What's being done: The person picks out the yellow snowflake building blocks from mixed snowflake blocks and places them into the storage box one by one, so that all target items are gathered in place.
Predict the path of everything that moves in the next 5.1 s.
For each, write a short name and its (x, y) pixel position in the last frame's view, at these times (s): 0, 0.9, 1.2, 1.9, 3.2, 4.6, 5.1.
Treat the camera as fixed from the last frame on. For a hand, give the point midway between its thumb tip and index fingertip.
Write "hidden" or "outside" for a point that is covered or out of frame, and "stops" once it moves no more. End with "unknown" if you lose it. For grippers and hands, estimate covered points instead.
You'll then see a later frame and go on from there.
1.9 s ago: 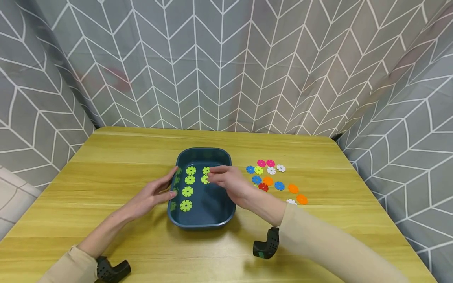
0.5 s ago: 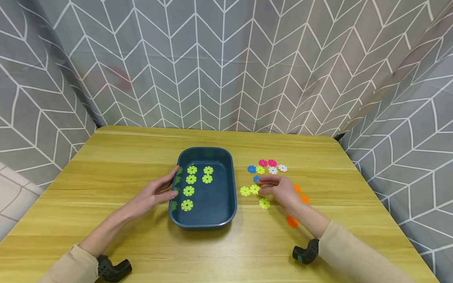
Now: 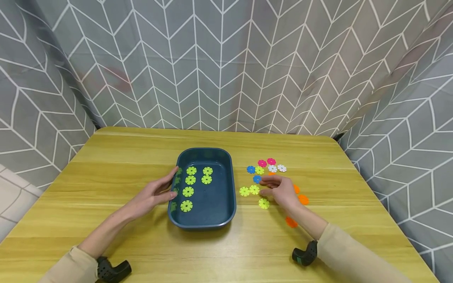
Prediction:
yellow snowflake block: (254, 189) (254, 189) (254, 189) (254, 189) (257, 187) (242, 179) (230, 179)
right hand: (260, 187) (257, 190) (255, 190) (254, 190) (256, 188) (242, 178) (229, 178)

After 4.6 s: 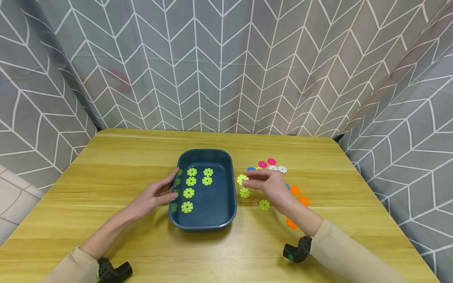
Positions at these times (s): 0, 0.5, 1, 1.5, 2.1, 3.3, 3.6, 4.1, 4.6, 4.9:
yellow snowflake block: (242, 180) (230, 180) (217, 178) (207, 181) (195, 189) (205, 191) stops
right hand: (242, 179) (230, 178) (217, 176) (207, 179) (196, 187) (209, 190) (212, 188) (210, 187) (213, 177) (229, 174)

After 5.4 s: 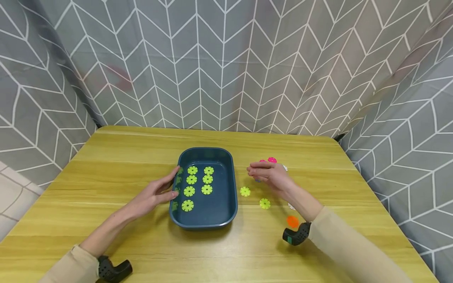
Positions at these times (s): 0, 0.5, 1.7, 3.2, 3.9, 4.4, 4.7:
yellow snowflake block: (260, 170) (260, 170) (259, 170) (258, 170) (254, 171) (249, 171) (246, 170)
right hand: (250, 168) (261, 164) (260, 169) (258, 170) (255, 170) (249, 169) (247, 169)

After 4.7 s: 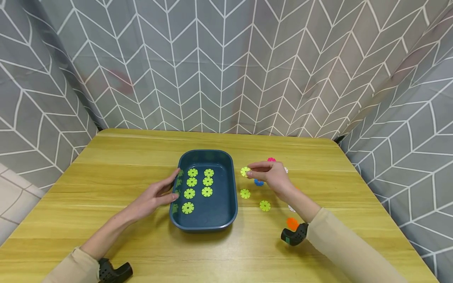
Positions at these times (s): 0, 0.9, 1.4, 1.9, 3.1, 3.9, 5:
yellow snowflake block: (246, 171) (227, 176) (215, 181) (209, 183) (200, 204) (207, 205) (207, 205)
right hand: (246, 171) (227, 175) (214, 179) (209, 182) (200, 201) (205, 201) (219, 191)

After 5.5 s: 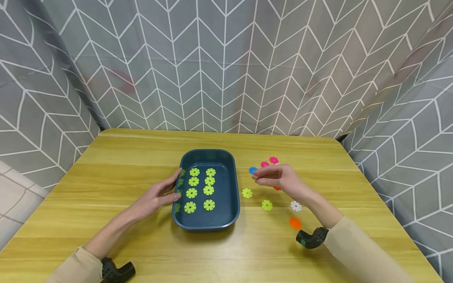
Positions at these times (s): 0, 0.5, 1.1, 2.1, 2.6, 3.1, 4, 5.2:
yellow snowflake block: (267, 205) (267, 205) (267, 205) (267, 205) (267, 205) (266, 203) (266, 202) (256, 190)
right hand: (255, 180) (270, 188) (270, 196) (267, 203) (265, 204) (264, 205) (263, 205) (256, 192)

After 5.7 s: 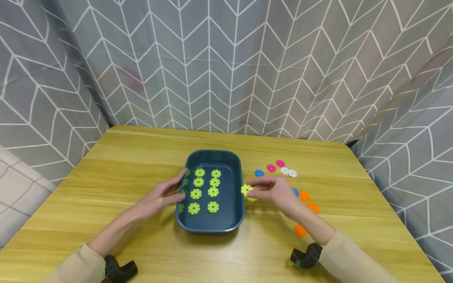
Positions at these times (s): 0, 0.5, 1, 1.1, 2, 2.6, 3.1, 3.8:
yellow snowflake block: (247, 190) (234, 190) (218, 192) (214, 193) (194, 212) (193, 223) (194, 223) (197, 224)
right hand: (246, 190) (233, 190) (216, 192) (213, 194) (193, 213) (192, 224) (192, 225) (196, 223)

